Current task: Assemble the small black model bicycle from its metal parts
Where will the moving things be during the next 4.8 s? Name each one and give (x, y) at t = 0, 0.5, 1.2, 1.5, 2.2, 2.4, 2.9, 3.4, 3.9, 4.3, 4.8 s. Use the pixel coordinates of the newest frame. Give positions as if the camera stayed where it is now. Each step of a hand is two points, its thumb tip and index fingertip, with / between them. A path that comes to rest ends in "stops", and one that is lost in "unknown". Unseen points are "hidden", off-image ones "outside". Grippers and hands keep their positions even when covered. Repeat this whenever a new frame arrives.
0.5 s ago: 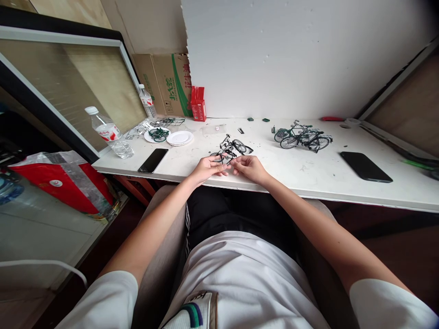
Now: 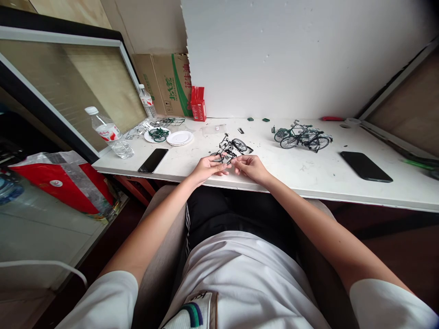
curved black model fender: (249, 148) (249, 148) (249, 148) (249, 148) (257, 148) (259, 150) (260, 151) (262, 153) stops
right hand: (232, 160)/(231, 164) (232, 160)/(231, 164) (236, 156)/(236, 161) (248, 153)/(248, 155) (245, 159)/(243, 159) (247, 158)/(245, 158) (252, 152)/(247, 147) (252, 153)/(251, 143) (238, 160)/(234, 158) (236, 160)/(233, 160) (239, 160)/(233, 160)

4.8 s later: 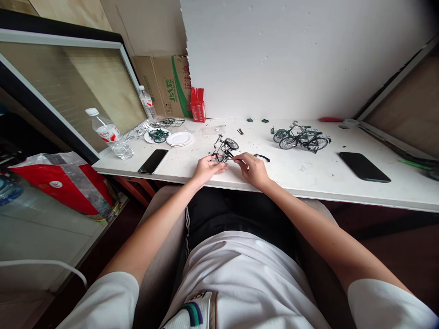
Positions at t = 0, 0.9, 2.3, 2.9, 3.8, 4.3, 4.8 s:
left hand: (227, 163)/(222, 157) (228, 164)/(223, 158) (229, 167)/(213, 148) (229, 168)/(215, 148) (230, 168)/(209, 145) stops

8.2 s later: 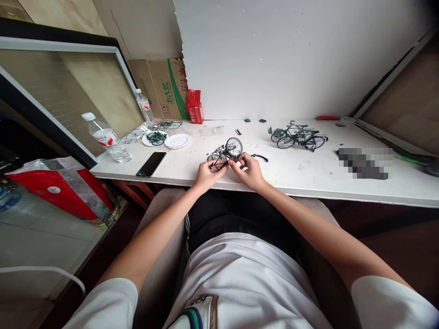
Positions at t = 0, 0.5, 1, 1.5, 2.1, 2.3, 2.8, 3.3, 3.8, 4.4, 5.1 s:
partly assembled black model bicycle: (225, 154) (222, 154) (216, 153) (217, 153) (217, 154) (218, 154) (218, 154) (218, 154) (218, 154) (217, 154) (221, 157)
small thin screwdriver: (237, 162) (236, 159) (233, 163) (232, 164) (232, 165) (230, 164) stops
left hand: (230, 167)/(226, 163) (228, 165)/(223, 160) (219, 162)/(216, 158) (220, 163)/(217, 159) (220, 164)/(217, 160) (221, 165)/(219, 160) (223, 166)/(220, 160) stops
right hand: (230, 162)/(242, 167) (241, 157)/(233, 165) (229, 163)/(227, 159) (228, 163)/(227, 162) (228, 164)/(227, 164) (229, 163)/(231, 170) stops

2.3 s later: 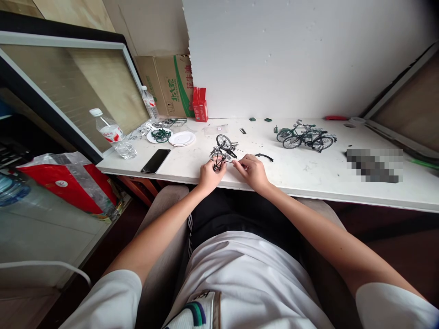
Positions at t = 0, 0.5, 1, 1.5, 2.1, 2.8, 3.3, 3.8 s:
small thin screwdriver: (235, 163) (234, 162) (232, 163) (232, 164) (231, 164) (232, 164) (256, 143) (414, 138)
right hand: (234, 162)/(236, 169) (234, 164)/(236, 164) (234, 162)/(236, 166) (233, 163)/(235, 167) (232, 166)/(234, 165) (232, 165)/(235, 166) (251, 146)/(251, 152) (370, 145)/(402, 141)

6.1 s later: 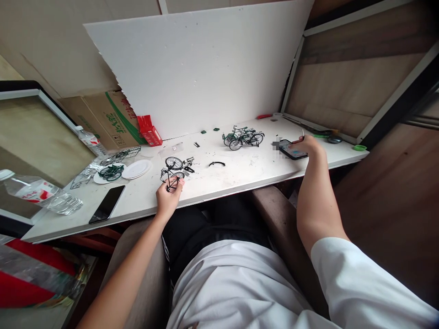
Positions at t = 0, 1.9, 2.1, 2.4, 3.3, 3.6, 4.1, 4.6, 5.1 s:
small thin screwdriver: (303, 133) hidden (275, 108) (220, 133) (190, 176) stops
left hand: (183, 180)/(179, 177) (180, 177)/(176, 176) (180, 178)/(173, 174) (180, 180)/(172, 171) (187, 188)/(181, 175) stops

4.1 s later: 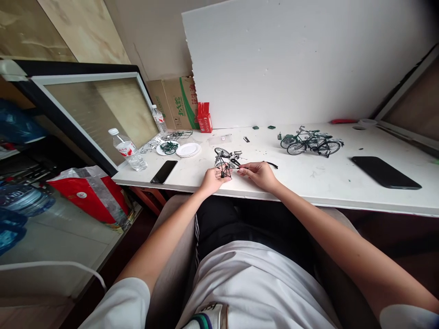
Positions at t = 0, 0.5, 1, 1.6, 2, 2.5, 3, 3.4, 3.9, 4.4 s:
right hand: (239, 170)/(238, 169) (240, 170)/(239, 172) (239, 170)/(245, 180) (240, 169)/(241, 176) (240, 170)/(239, 171) (240, 171)/(239, 176) stops

